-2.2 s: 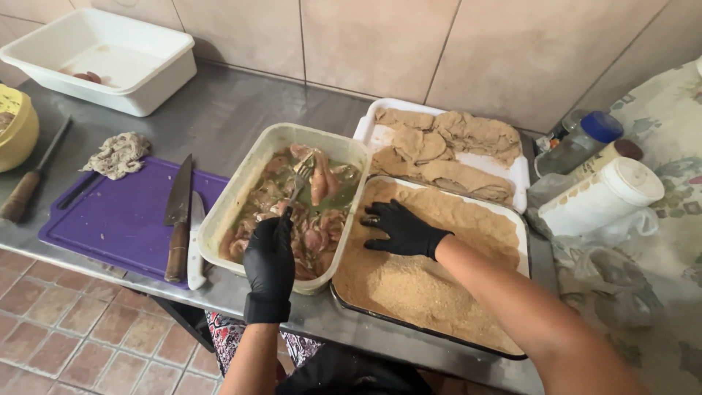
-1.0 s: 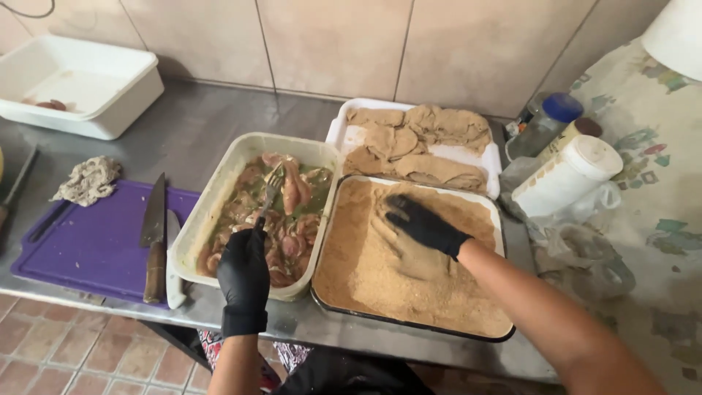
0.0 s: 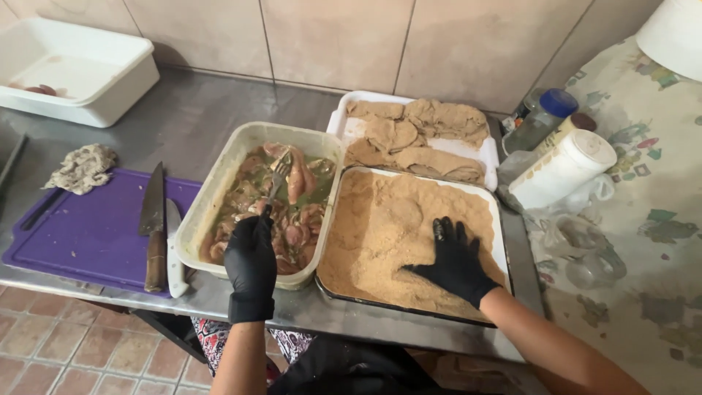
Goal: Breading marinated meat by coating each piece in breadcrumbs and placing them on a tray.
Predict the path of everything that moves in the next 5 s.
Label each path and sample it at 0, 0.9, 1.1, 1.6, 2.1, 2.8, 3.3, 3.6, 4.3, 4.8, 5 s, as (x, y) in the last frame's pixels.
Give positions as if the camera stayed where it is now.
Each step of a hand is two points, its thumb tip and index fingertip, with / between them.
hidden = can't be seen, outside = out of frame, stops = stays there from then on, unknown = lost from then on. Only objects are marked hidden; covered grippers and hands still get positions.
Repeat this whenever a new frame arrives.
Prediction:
long breaded meat cutlet: (422, 247) (407, 227) (407, 227) (407, 227) (407, 227) (401, 230) (398, 233) (396, 232) (406, 217) (400, 237) (402, 222)
round breaded meat cutlet: (392, 133) (392, 129) (393, 134) (384, 135) (373, 129) stops
right hand: (411, 269)/(432, 218) (402, 140)/(409, 139) (409, 124)/(424, 127) (390, 128)/(408, 129) (381, 125)/(397, 122) (359, 219)/(364, 181) (354, 224)/(360, 192) (381, 220)/(378, 198) (400, 199)/(416, 170) (376, 268)/(389, 214) (414, 254)/(433, 216)

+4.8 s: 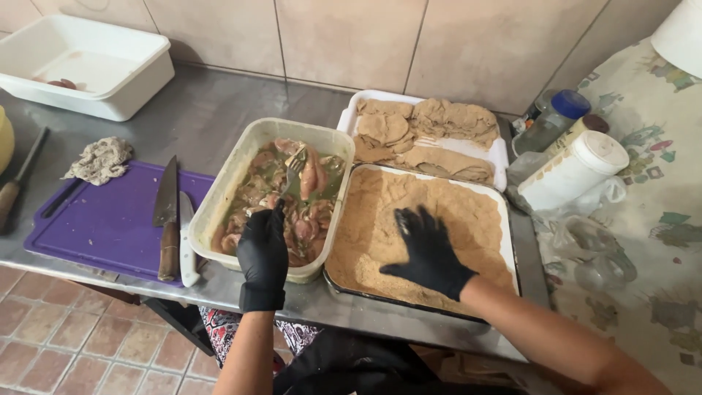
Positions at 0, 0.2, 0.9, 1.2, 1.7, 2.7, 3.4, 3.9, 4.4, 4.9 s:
metal fork: (287, 187) (289, 181) (288, 183) (289, 183) (288, 184) (289, 179) (282, 178) (278, 178) (281, 175) (320, 173)
long breaded meat cutlet: (408, 236) (410, 221) (411, 225) (403, 228) (399, 241) (443, 167) (425, 128) (455, 145) stops
raw marinated meat piece: (311, 172) (313, 171) (311, 172) (312, 170) (313, 171) (313, 167) (307, 162) (304, 162) (304, 158) (350, 164)
left hand: (281, 212)/(275, 218) (281, 212)/(275, 217) (278, 214)/(273, 216) (279, 211)/(275, 214) (280, 211)/(276, 214) (276, 211)/(277, 215) (272, 210)/(271, 208) (268, 212)/(264, 210) (272, 204)/(273, 203) (305, 203)/(303, 201)
right hand: (383, 265)/(397, 212) (421, 253)/(441, 216) (393, 207)/(402, 186) (374, 223)/(383, 193) (370, 238)/(373, 205) (446, 142)/(469, 145) (439, 113)/(450, 107) (475, 144)/(490, 145) (370, 244)/(360, 222) (399, 260)/(399, 245)

